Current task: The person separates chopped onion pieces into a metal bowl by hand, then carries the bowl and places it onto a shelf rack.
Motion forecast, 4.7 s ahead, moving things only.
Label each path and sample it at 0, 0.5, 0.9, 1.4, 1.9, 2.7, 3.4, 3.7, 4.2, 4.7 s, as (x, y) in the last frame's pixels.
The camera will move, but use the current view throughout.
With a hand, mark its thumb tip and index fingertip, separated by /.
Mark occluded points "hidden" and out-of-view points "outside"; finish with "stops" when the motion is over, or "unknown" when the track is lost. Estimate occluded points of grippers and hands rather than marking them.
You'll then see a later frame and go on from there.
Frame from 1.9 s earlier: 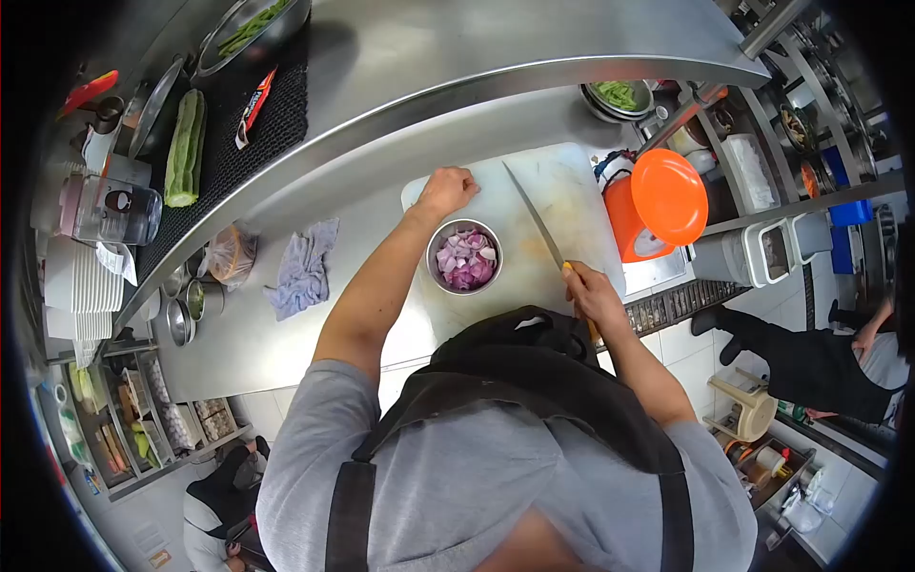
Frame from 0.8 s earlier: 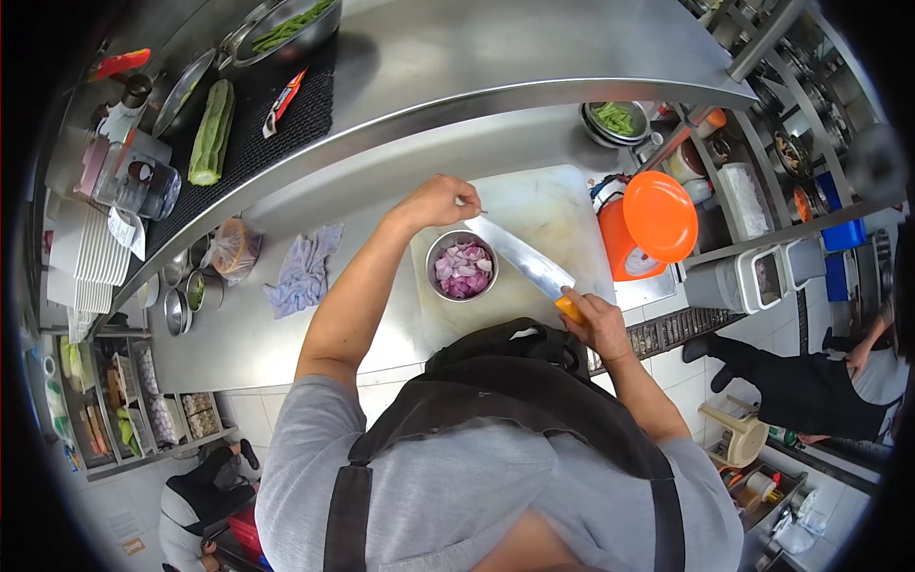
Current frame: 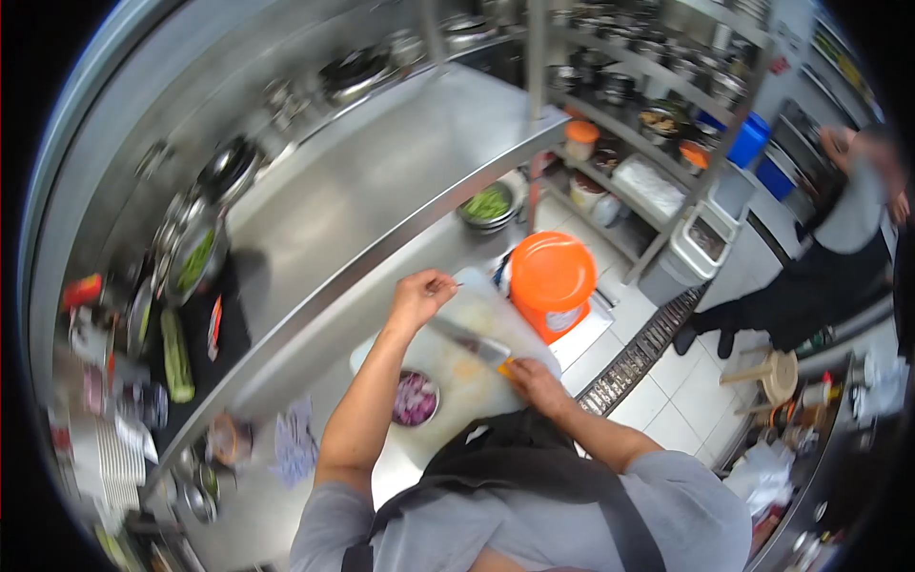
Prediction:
chef's knife with orange handle: (489, 352) (512, 340) (486, 347) (426, 395) (431, 400) (425, 409) (420, 416) (412, 419) (381, 411) (381, 411)
left hand: (453, 288)/(450, 283) (453, 213)/(458, 196) (388, 333)/(388, 311) (430, 400)/(421, 375) (427, 394)/(418, 382) (427, 394)/(422, 389) (429, 385)/(426, 385) (423, 386)/(418, 385) (392, 390)/(394, 381) (419, 391)/(420, 380)

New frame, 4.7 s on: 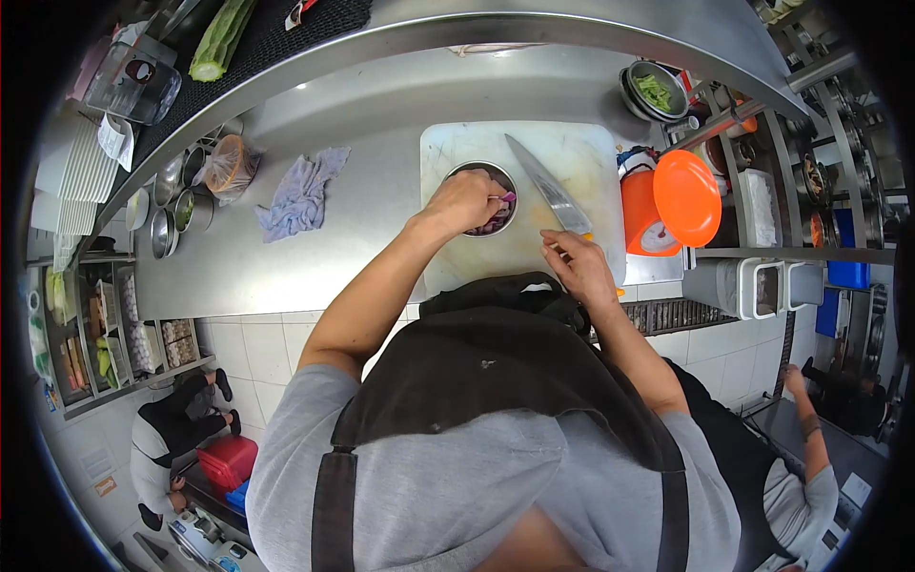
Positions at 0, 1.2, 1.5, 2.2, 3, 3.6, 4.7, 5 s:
left hand: (492, 205)/(499, 195) (502, 202)/(502, 191) (466, 179)/(474, 168) (486, 205)/(495, 189) (481, 192)/(490, 187) (492, 205)/(495, 206) (470, 186)/(474, 181) (456, 175)/(461, 168)
right hand: (546, 251)/(546, 234) (518, 206)/(515, 187) (519, 208)/(509, 187) (516, 241)/(503, 220) (519, 242)/(505, 221) (526, 228)/(518, 207) (692, 102)/(697, 91) (558, 192)/(551, 174)

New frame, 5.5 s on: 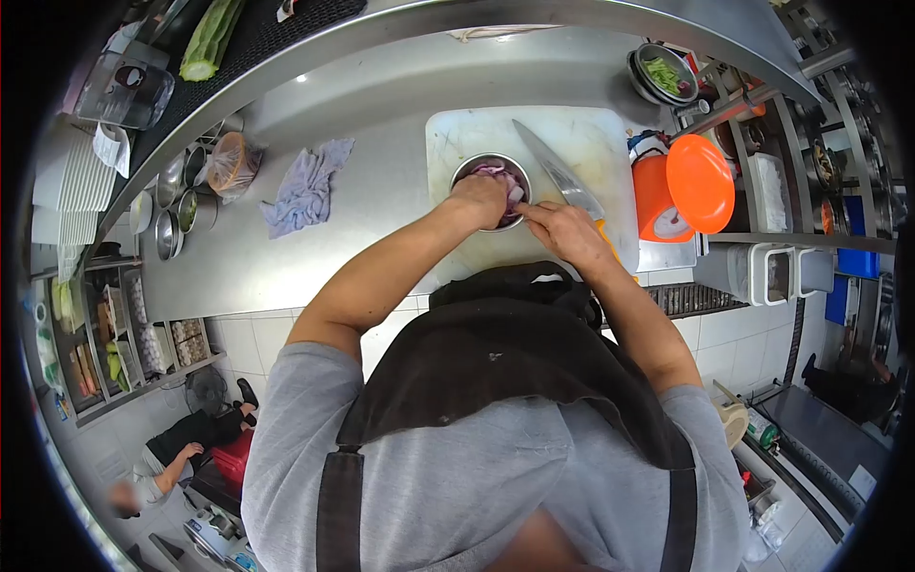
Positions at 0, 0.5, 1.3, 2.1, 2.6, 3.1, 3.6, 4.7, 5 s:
chef's knife with orange handle: (583, 199) (583, 199) (583, 199) (583, 199) (583, 199) (583, 199) (583, 201) (608, 228) (596, 234)
small metal bowl of chopped red onion: (492, 192) (492, 192) (492, 192) (492, 192) (492, 192) (492, 192) (492, 194) (480, 151) (480, 151)
red onion chunk: hidden hidden (504, 190) (514, 193) (505, 198) (537, 191) (560, 197) (562, 195) (563, 186)
left hand: (497, 211)/(498, 189) (488, 190)/(498, 168) (504, 198)/(508, 185) (506, 201)/(510, 184) (502, 192)/(513, 191) (478, 184)/(486, 166) (489, 202)/(497, 184) (555, 194)/(558, 192) (554, 182)/(554, 178)
right hand: (531, 224)/(521, 209) (534, 226)/(521, 207) (522, 208)/(522, 198) (533, 202)/(534, 194) (518, 211)/(515, 198) (543, 195)/(541, 187) (586, 211)/(588, 195) (591, 248)/(592, 260) (586, 258)/(591, 254)

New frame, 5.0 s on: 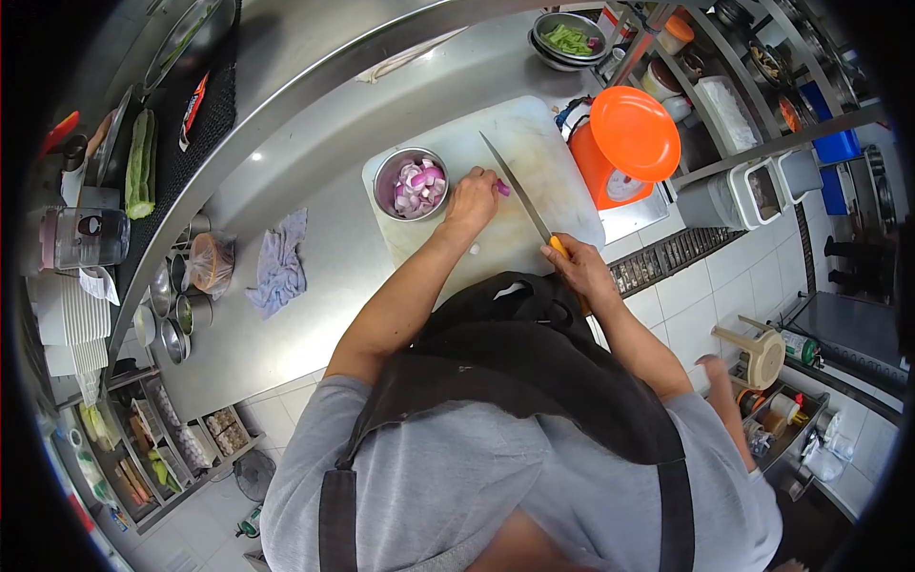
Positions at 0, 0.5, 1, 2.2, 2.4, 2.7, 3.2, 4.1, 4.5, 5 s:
chef's knife with orange handle: (539, 225) (543, 222) (536, 219) (542, 202) (542, 202) (542, 202) (542, 202) (550, 208) stops
red onion chunk: (502, 187) (509, 190) hidden (385, 195) hidden hidden hidden hidden hidden hidden
thin onion scrap: hidden hidden hidden hidden (528, 157) (511, 111) hidden hidden hidden hidden
right hand: (544, 249)/(551, 243) (551, 248)/(557, 239) (545, 244)/(552, 236) (525, 165)/(535, 158) (530, 160)/(537, 159) (515, 119)/(524, 115) (568, 154)/(566, 149) (555, 252)/(553, 240) stops

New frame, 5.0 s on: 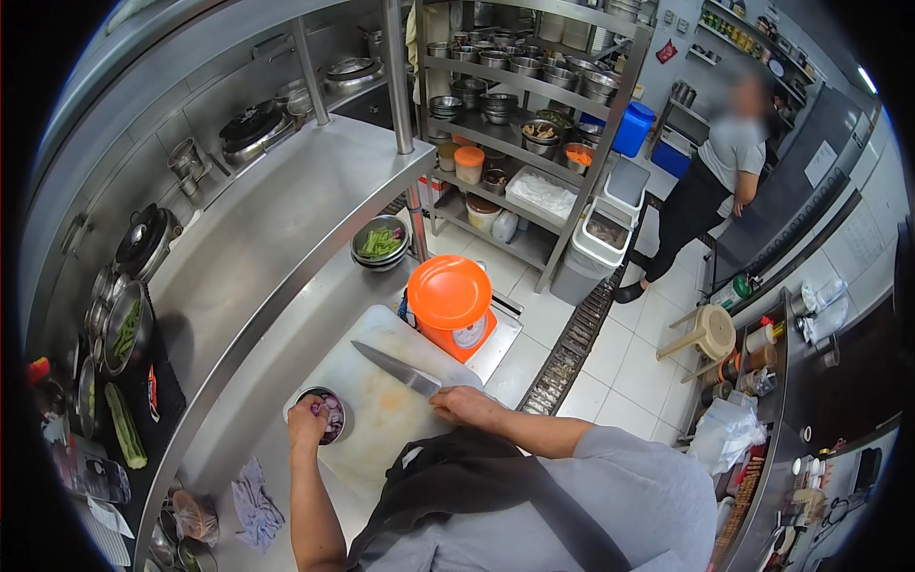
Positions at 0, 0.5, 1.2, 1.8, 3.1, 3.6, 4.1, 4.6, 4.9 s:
chef's knife with orange handle: (420, 380) (420, 382) (412, 386) (412, 386) (412, 386) (414, 387) (426, 382) (429, 408) (427, 411)
left hand: (323, 410)/(319, 402) (316, 411)/(315, 404) (304, 412)/(304, 398) (327, 418)/(323, 403) (319, 422)/(319, 408) (389, 414)/(387, 405) (377, 408)/(381, 406) (378, 395)/(376, 390) (379, 393)/(376, 389)
right hand: (439, 414)/(434, 405) (438, 411)/(434, 404) (433, 409)/(429, 400) (433, 415)/(429, 406) (356, 562)/(341, 559) (434, 398)/(427, 381) (449, 405)/(440, 385) (442, 419)/(445, 413) (443, 421)/(444, 414)

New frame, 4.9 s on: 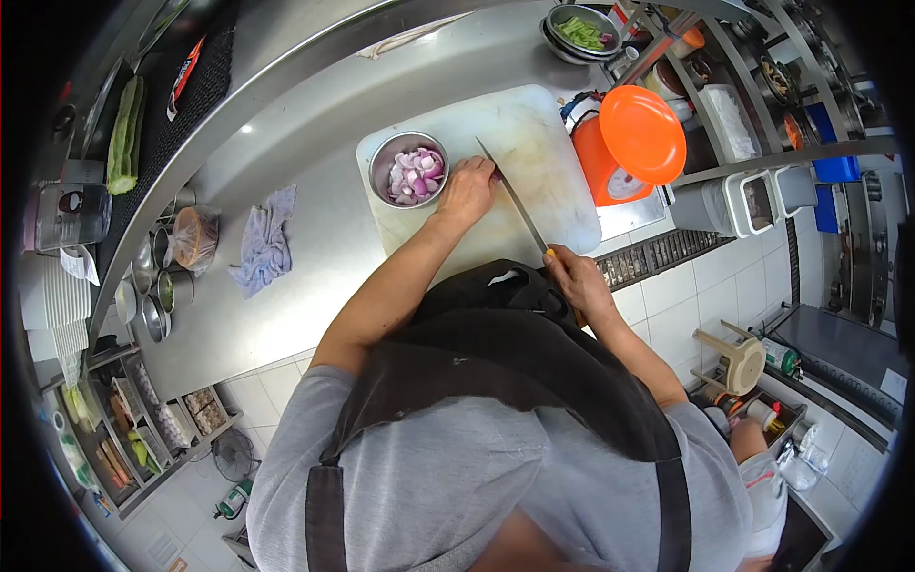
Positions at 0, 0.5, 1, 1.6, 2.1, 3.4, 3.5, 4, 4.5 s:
chef's knife with orange handle: (535, 233) (539, 224) (546, 212) (533, 202) stops
left hand: (490, 179)/(490, 173) (490, 179)/(490, 170) (481, 203)/(481, 198) (383, 195)/(382, 187) (349, 189)/(348, 182) (347, 191)/(345, 183) (361, 184)/(357, 177) (417, 196)/(405, 180) (402, 175)/(404, 155)
right hand: (549, 258)/(550, 249) (550, 248)/(553, 239) (562, 226)/(568, 213) (523, 150)/(523, 149) (589, 17)/(594, 18) (581, 17)/(589, 15) (576, 15)/(584, 9) (457, 194)/(444, 175) (517, 234)/(512, 216)

